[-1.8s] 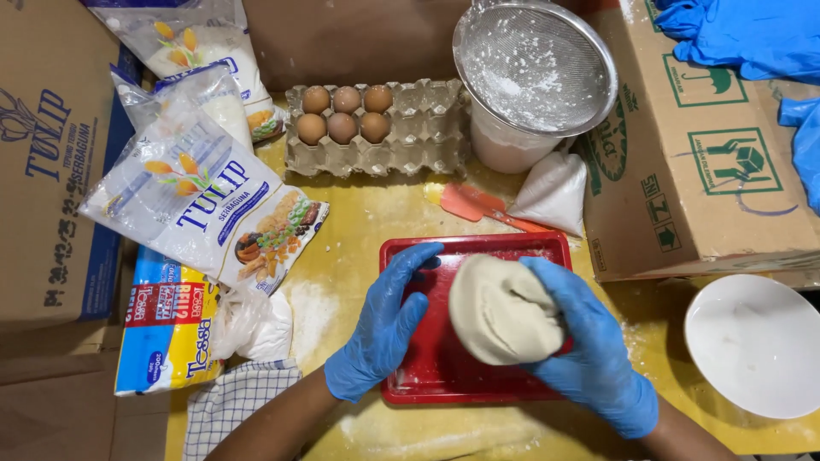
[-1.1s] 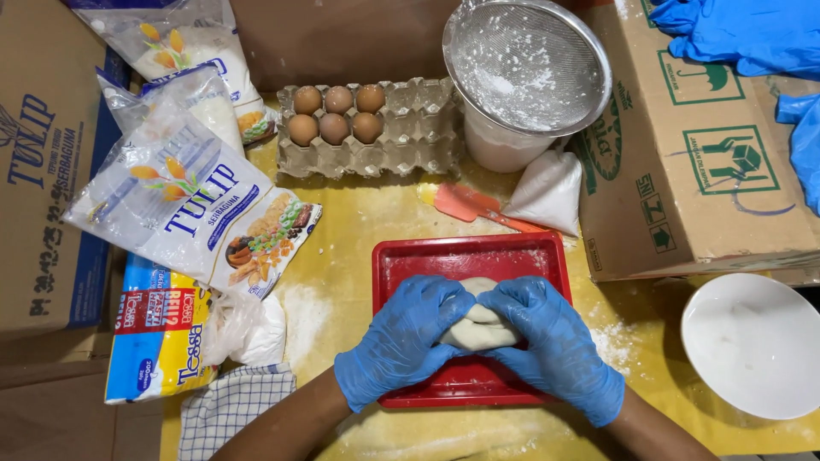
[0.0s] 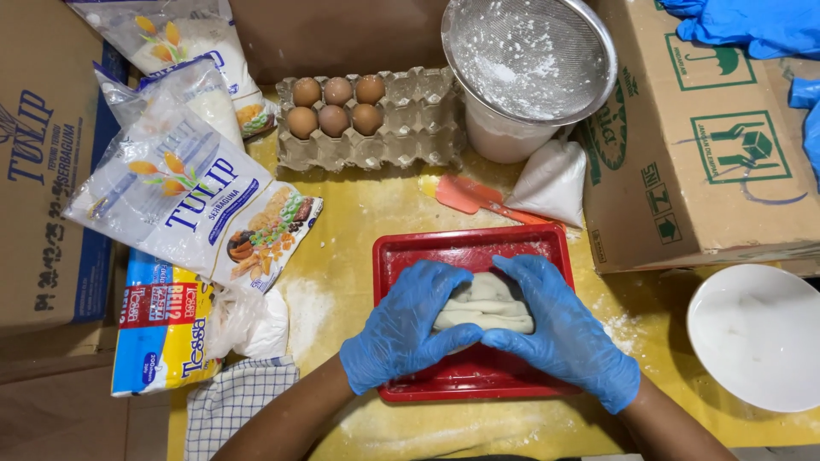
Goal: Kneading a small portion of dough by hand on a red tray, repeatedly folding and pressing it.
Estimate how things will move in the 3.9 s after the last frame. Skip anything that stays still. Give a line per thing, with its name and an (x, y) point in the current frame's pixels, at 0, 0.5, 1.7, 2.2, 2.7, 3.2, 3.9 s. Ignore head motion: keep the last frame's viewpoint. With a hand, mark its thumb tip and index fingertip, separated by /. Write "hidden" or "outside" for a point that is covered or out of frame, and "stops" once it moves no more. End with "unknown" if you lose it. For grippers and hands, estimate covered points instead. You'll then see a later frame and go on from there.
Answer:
ball of white dough: (483, 307) (477, 315) (481, 318) (476, 311) (479, 305) (523, 392) (506, 331)
left hand: (483, 335)/(468, 287) (475, 306)/(465, 290) (473, 352)/(470, 296) (472, 339)/(466, 283) (480, 350)/(465, 286) (509, 446)/(514, 383) (416, 300)/(444, 285)
right hand: (483, 338)/(495, 266) (475, 322)/(479, 285) (479, 349)/(483, 285) (488, 334)/(483, 282) (474, 341)/(476, 281) (566, 281)/(485, 283) (527, 373)/(509, 290)

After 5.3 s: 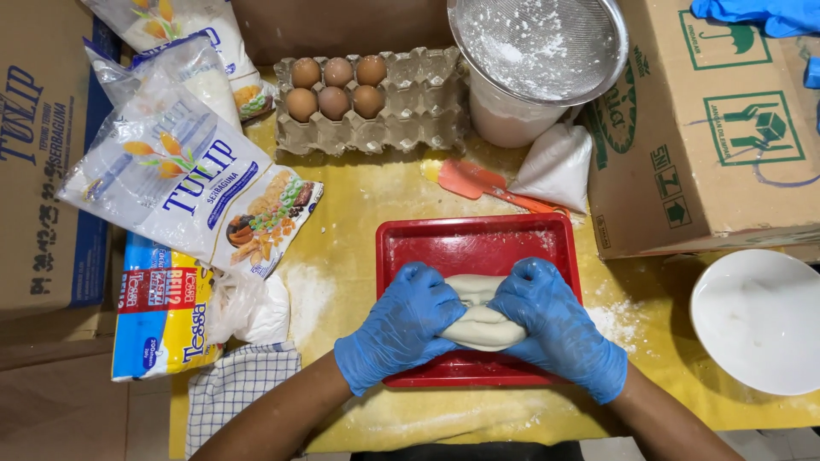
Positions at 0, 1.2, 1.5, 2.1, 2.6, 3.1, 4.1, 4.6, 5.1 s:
ball of white dough: (480, 312) (479, 316) (474, 312) (481, 307) (479, 310) (478, 301) (519, 339) (575, 337) (476, 302)
left hand: (471, 328)/(453, 312) (488, 296)/(473, 298) (495, 338)/(482, 273) (503, 316)/(468, 285) (482, 281)/(469, 278) (507, 356)/(468, 284) (488, 310)/(506, 262) (406, 250)/(424, 233) (485, 367)/(468, 264)
right hand: (477, 324)/(493, 320) (483, 318)/(487, 300) (485, 346)/(482, 286) (467, 339)/(480, 297) (469, 339)/(483, 292) (470, 343)/(483, 272) (560, 293)/(508, 263) (626, 344)/(603, 255) (472, 345)/(497, 277)

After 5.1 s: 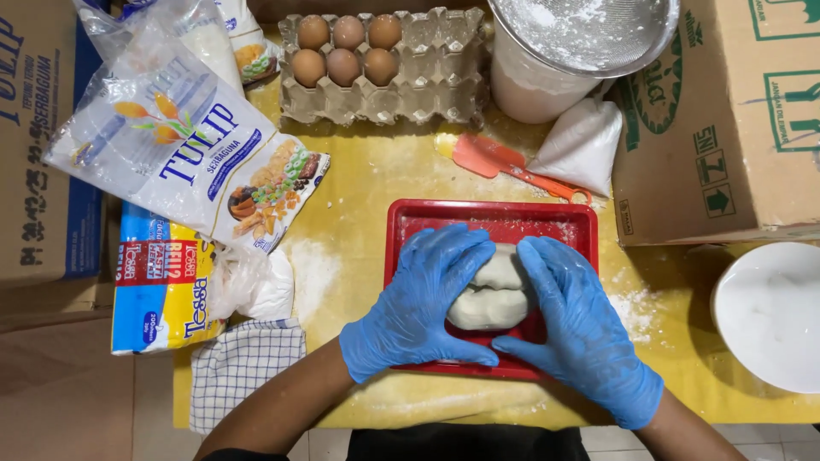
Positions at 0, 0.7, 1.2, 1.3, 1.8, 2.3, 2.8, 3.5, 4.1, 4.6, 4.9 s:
ball of white dough: (491, 289) (497, 298) (501, 304) (500, 304) (496, 298) (494, 316) (488, 313) (501, 309) (537, 387) (520, 340) (564, 331)
left hand: (498, 358)/(484, 249) (487, 299)/(477, 297) (504, 353)/(469, 298) (497, 370)/(483, 278) (497, 318)/(488, 263) (497, 296)/(470, 294) (513, 342)/(492, 283) (509, 343)/(480, 299) (500, 376)/(506, 346) (458, 286)/(482, 267) (402, 254)/(428, 235)
right hand: (484, 333)/(515, 264) (505, 313)/(500, 295) (478, 344)/(510, 319) (483, 361)/(501, 287) (493, 329)/(502, 257) (495, 322)/(506, 290) (490, 364)/(494, 302) (500, 343)/(513, 312) (584, 328)/(563, 277) (558, 368)/(525, 288) (608, 365)/(608, 288)

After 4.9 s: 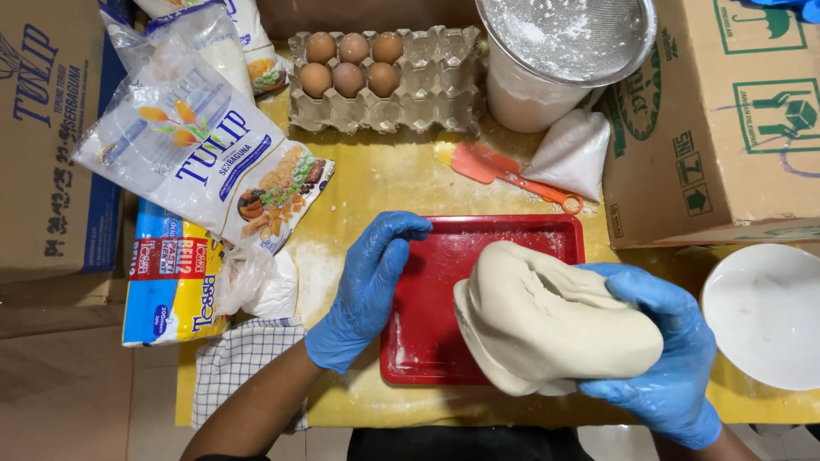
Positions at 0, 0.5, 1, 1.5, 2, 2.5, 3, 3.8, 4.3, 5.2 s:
ball of white dough: (553, 320) (479, 300) (486, 306) (486, 310) (484, 306) (488, 300) (491, 296) (483, 299) (488, 295) (486, 291)
left hand: (401, 244)/(426, 229) (476, 342)/(470, 268) (457, 302)/(464, 295) (464, 307)/(457, 302) (487, 340)/(467, 299) (488, 349)/(453, 302) (493, 291)/(466, 281) (496, 298)/(467, 277) (510, 343)/(470, 282) (510, 363)/(491, 274)
right hand: (595, 351)/(594, 279) (482, 344)/(493, 267) (499, 303)/(489, 285) (496, 337)/(498, 292) (478, 330)/(484, 297) (471, 347)/(499, 298) (489, 302)/(494, 292) (489, 326)/(500, 275) (483, 319)/(486, 256) (490, 350)/(490, 263)

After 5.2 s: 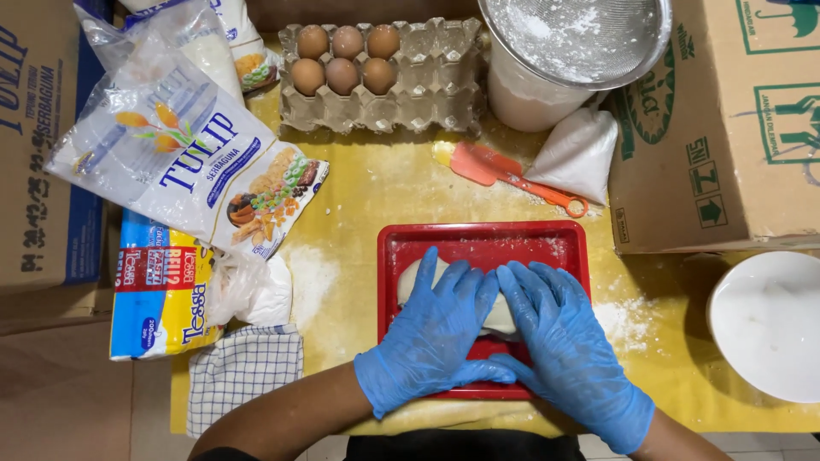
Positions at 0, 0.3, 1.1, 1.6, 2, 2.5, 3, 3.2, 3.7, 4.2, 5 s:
ball of white dough: (488, 301) (491, 297) (530, 340) (585, 318) (485, 323) (487, 316) (486, 318) (486, 318) (489, 312) (494, 315) (490, 307)
left hand: (513, 377)/(494, 283) (512, 342)/(484, 286) (505, 330)/(515, 305) (406, 280)/(420, 244) (487, 388)/(484, 286) (476, 330)/(466, 308) (457, 348)/(440, 321) (468, 383)/(455, 309) (503, 349)/(476, 298) (499, 324)/(472, 303) (489, 366)/(481, 279)
right hand: (491, 360)/(493, 272) (490, 336)/(495, 263) (594, 312)/(498, 329) (581, 333)/(592, 271) (484, 380)/(494, 281) (505, 329)/(494, 304) (514, 330)/(513, 320) (488, 377)/(508, 311) (466, 368)/(492, 299) (478, 353)/(491, 289) (476, 360)/(485, 265)

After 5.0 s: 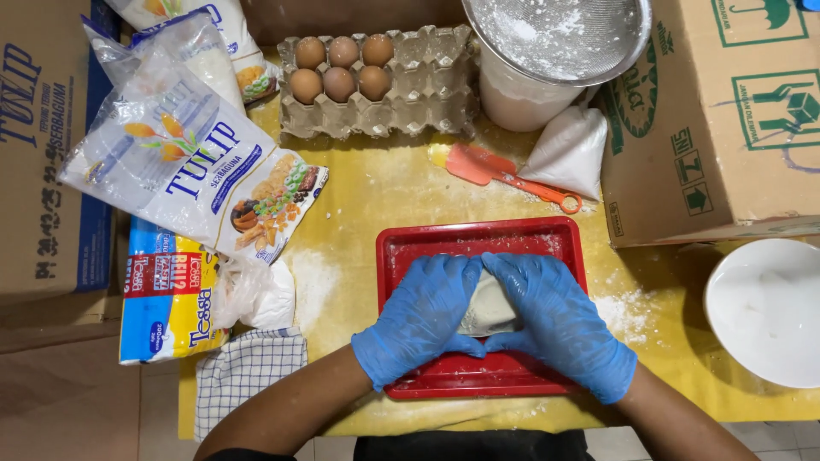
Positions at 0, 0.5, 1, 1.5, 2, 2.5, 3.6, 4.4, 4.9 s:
ball of white dough: (487, 302) (490, 314) (487, 300) (491, 297) (530, 378) (565, 343) (485, 317) stops
left hand: (488, 360)/(477, 275) (486, 353)/(470, 298) (510, 342)/(483, 282) (513, 332)/(483, 285) (505, 403)/(509, 333) (418, 308)/(437, 253) (466, 316)/(458, 304) (484, 366)/(465, 311) (484, 344)/(472, 305)
right hand: (475, 355)/(480, 260) (487, 335)/(497, 298) (504, 363)/(499, 279) (496, 325)/(495, 270) (593, 376)/(503, 267) (575, 388)/(579, 285) (488, 326)/(484, 306) (489, 368)/(506, 309) (482, 355)/(494, 305)

